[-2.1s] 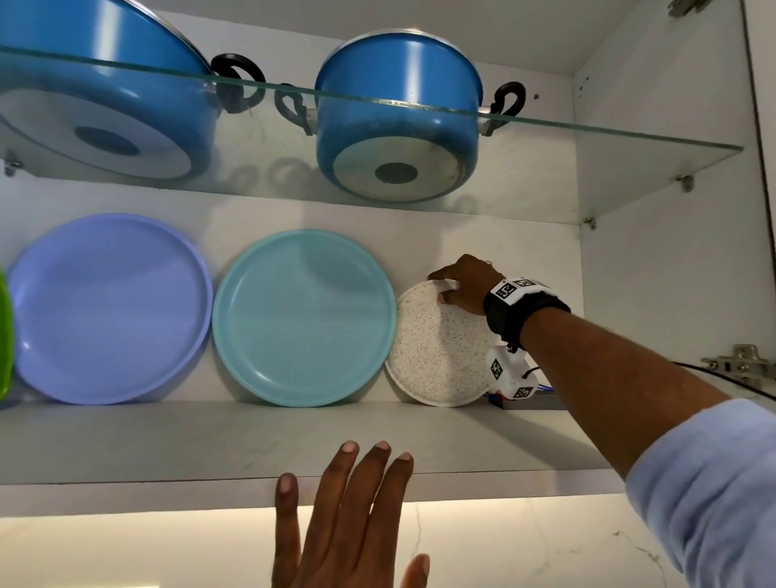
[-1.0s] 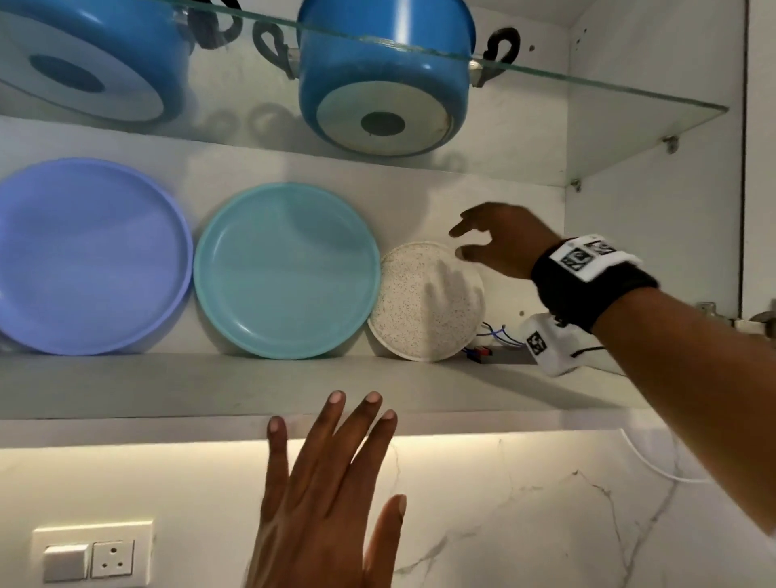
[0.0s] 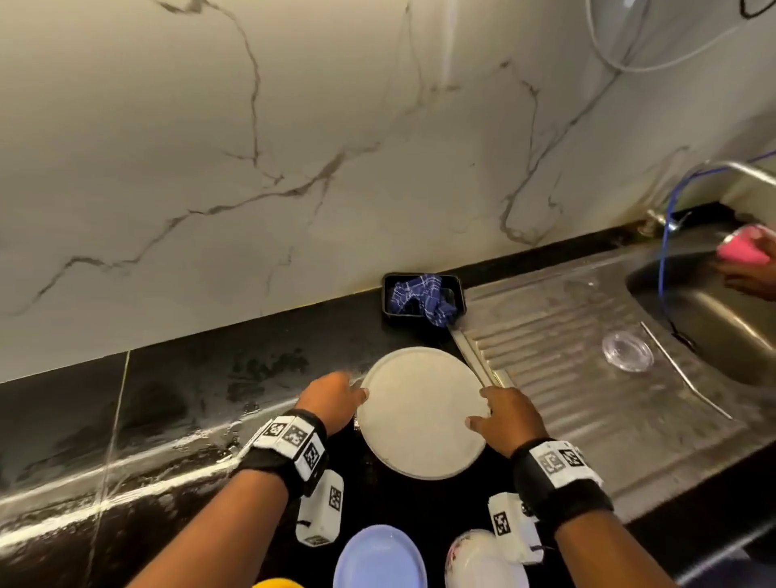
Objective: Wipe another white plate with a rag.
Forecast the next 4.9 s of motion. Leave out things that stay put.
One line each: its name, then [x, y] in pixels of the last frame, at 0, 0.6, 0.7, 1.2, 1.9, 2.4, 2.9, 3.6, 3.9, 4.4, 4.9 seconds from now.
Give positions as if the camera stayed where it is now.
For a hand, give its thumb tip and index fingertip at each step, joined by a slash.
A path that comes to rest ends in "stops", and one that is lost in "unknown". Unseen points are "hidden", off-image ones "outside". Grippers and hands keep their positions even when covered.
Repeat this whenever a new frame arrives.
larger speckled white plate: [422, 412] [400, 406] [376, 404] [315, 403] [217, 495] outside outside outside outside [37, 573] [57, 576]
blue checked rag: [423, 297] [423, 297] [423, 297] [403, 290] [357, 409] [41, 536] [146, 445] [85, 431] [95, 547] [129, 555] [135, 573]
left hand: [365, 389]/[351, 387] [345, 375]/[354, 391] [316, 380]/[329, 394] [226, 393]/[253, 386] [113, 474]/[160, 443] outside/[14, 502] outside outside/[15, 480] outside outside outside/[12, 502]
right hand: [463, 421]/[478, 394] [453, 398]/[455, 387] [444, 355]/[445, 347] [419, 289]/[423, 286] [361, 368]/[366, 353] outside [136, 458]/[144, 374] [120, 471]/[43, 395] [164, 583]/outside outside outside

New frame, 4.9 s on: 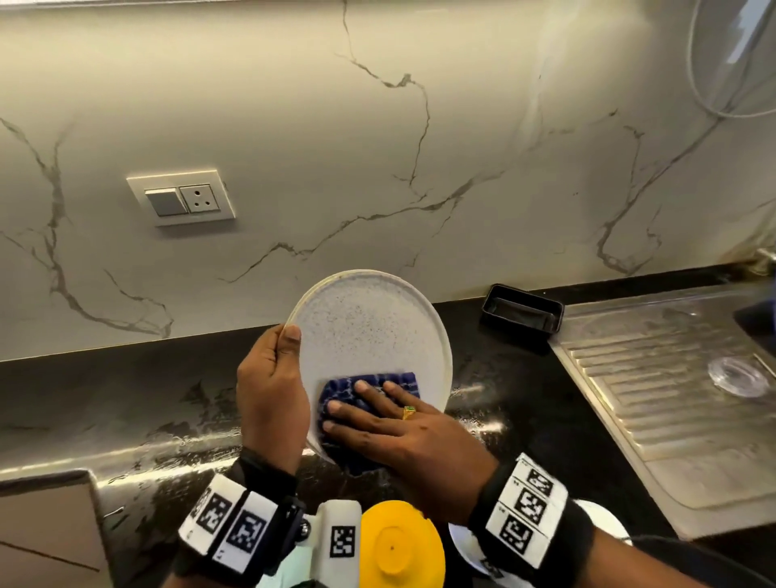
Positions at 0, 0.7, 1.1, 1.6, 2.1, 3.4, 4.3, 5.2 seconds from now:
larger speckled white plate: [367, 364] [367, 365] [355, 360] [357, 358] [358, 373] [309, 333] [356, 382] [357, 375]
blue checked rag: [364, 410] [371, 331] [410, 365] [379, 328] [341, 330] [365, 422] [375, 333] [347, 322]
left hand: [288, 323]/[310, 348] [293, 324]/[307, 321] [290, 327]/[307, 328] [293, 322]/[297, 307] [286, 325]/[309, 334] [231, 313]/[245, 312] [285, 343]/[308, 345] [285, 332]/[306, 332]
right hand: [382, 454]/[329, 415] [382, 342]/[367, 283] [410, 343]/[413, 304] [389, 323]/[385, 274] [343, 355]/[324, 296] [376, 428]/[357, 400] [371, 336]/[362, 295] [351, 325]/[337, 279]

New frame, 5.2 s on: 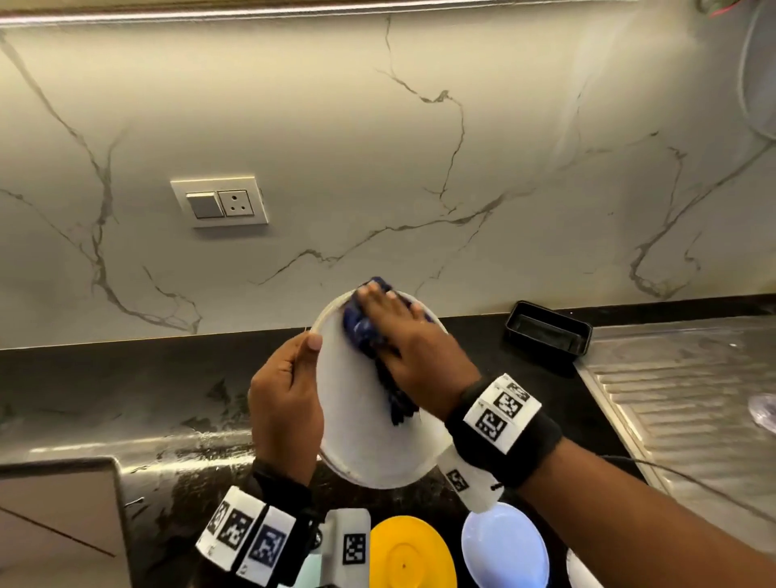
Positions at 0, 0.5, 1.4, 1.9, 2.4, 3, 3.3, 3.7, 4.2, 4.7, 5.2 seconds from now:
larger speckled white plate: [381, 388] [390, 387] [385, 399] [385, 362] [385, 400] [345, 415] [347, 390] [341, 385] [359, 388] [359, 357] [368, 387]
blue checked rag: [372, 333] [354, 373] [412, 332] [444, 400] [488, 452] [476, 369] [339, 363] [379, 299] [387, 308] [330, 373] [359, 438]
left hand: [313, 341]/[333, 341] [302, 335]/[331, 346] [320, 338]/[333, 345] [343, 361]/[345, 332] [248, 367]/[316, 361] [269, 402]/[306, 368] [290, 371]/[326, 344] [281, 368]/[317, 327] [298, 362]/[335, 331] [253, 350]/[326, 326] [328, 365]/[335, 357]
right hand: [376, 336]/[365, 289] [350, 419]/[304, 377] [440, 343]/[398, 311] [460, 370]/[433, 370] [472, 397]/[435, 390] [484, 358]/[481, 326] [348, 399]/[311, 358] [382, 325]/[372, 267] [394, 341]/[372, 284] [340, 413]/[299, 370] [365, 477]/[323, 436]

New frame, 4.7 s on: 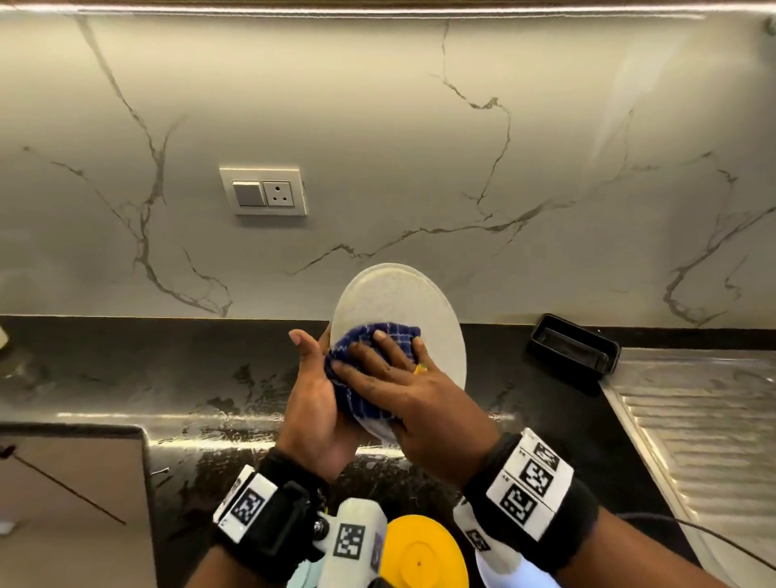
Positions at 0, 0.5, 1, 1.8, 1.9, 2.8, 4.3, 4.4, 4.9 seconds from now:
larger speckled white plate: [398, 352] [400, 383] [384, 367] [396, 377] [387, 382] [384, 372] [383, 316] [380, 300] [424, 351]
blue checked rag: [369, 364] [389, 431] [434, 346] [387, 312] [396, 312] [451, 356] [462, 310] [445, 323] [465, 288]
left hand: [299, 334]/[366, 319] [364, 357]/[369, 350] [344, 350]/[351, 335] [362, 352]/[366, 324] [359, 352]/[365, 328] [348, 355]/[352, 347] [326, 304]/[331, 292] [325, 290]/[328, 281] [366, 322]/[376, 307]
right hand: [376, 404]/[339, 359] [392, 470]/[355, 425] [440, 362]/[427, 310] [383, 338]/[364, 282] [400, 329]/[384, 272] [450, 341]/[449, 298] [465, 336]/[450, 288] [444, 359]/[416, 317] [477, 302]/[458, 258]

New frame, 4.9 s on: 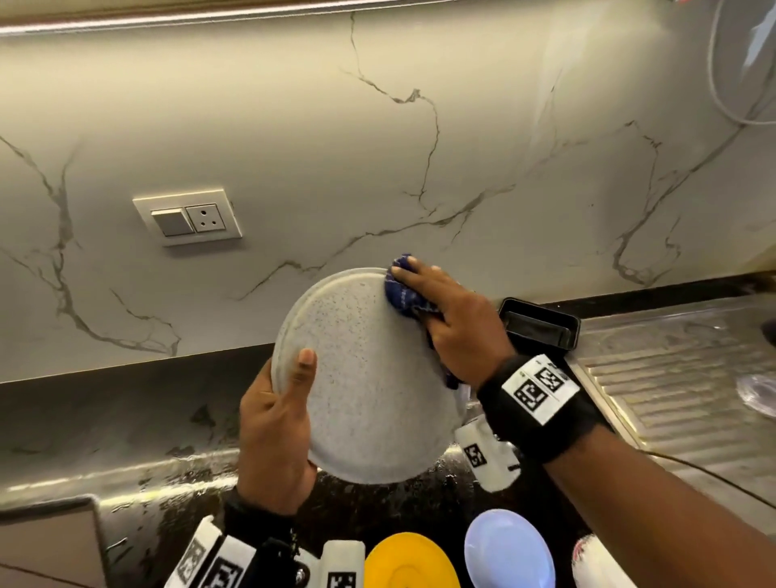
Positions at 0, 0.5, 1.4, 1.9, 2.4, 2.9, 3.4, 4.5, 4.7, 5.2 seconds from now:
larger speckled white plate: [370, 375] [349, 351] [367, 403] [353, 377] [360, 403] [370, 380] [343, 381] [331, 399] [369, 431] [363, 391]
blue checked rag: [409, 296] [408, 337] [390, 326] [435, 376] [371, 310] [348, 423] [436, 389] [423, 384] [415, 356] [351, 425]
left hand: [300, 355]/[312, 335] [293, 336]/[310, 323] [349, 374]/[353, 360] [312, 374]/[320, 361] [301, 386]/[331, 357] [296, 382]/[331, 375] [256, 385]/[279, 368] [252, 382]/[273, 394] [307, 391]/[320, 404] [287, 377]/[307, 368]
right hand: [423, 308]/[396, 266] [405, 367]/[393, 309] [402, 333]/[381, 283] [420, 351]/[426, 316] [377, 343]/[346, 287] [355, 473]/[301, 448] [453, 419]/[415, 383] [421, 375]/[406, 337] [414, 358]/[396, 323] [370, 471]/[315, 455]

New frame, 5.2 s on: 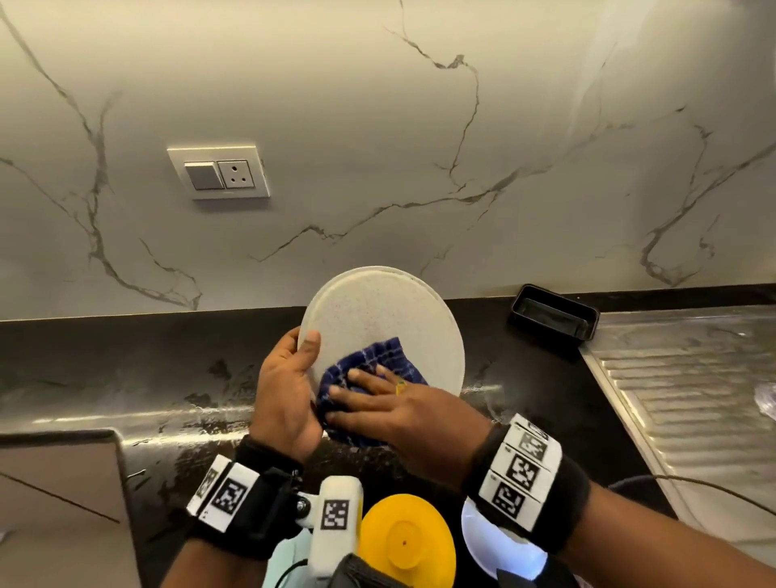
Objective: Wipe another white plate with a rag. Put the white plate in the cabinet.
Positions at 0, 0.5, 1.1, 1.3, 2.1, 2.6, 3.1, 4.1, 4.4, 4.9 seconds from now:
larger speckled white plate: [381, 353] [409, 363] [459, 373] [443, 380] [450, 341] [593, 112] outside outside outside outside
blue checked rag: [366, 384] [504, 369] [542, 294] [533, 312] [526, 295] hidden hidden hidden hidden hidden
small black plastic tray: [553, 315] [553, 315] [553, 315] [544, 305] [539, 290] hidden hidden hidden hidden hidden
left hand: [309, 331]/[329, 326] [337, 333]/[353, 326] [398, 343]/[407, 344] [383, 350]/[393, 346] [386, 318]/[397, 316] [526, 79]/[523, 48] outside outside outside outside
right hand: [381, 429]/[331, 407] [528, 393]/[488, 379] [557, 296]/[533, 281] [537, 311]/[525, 303] [536, 280]/[523, 269] [724, 108]/[692, 91] unknown

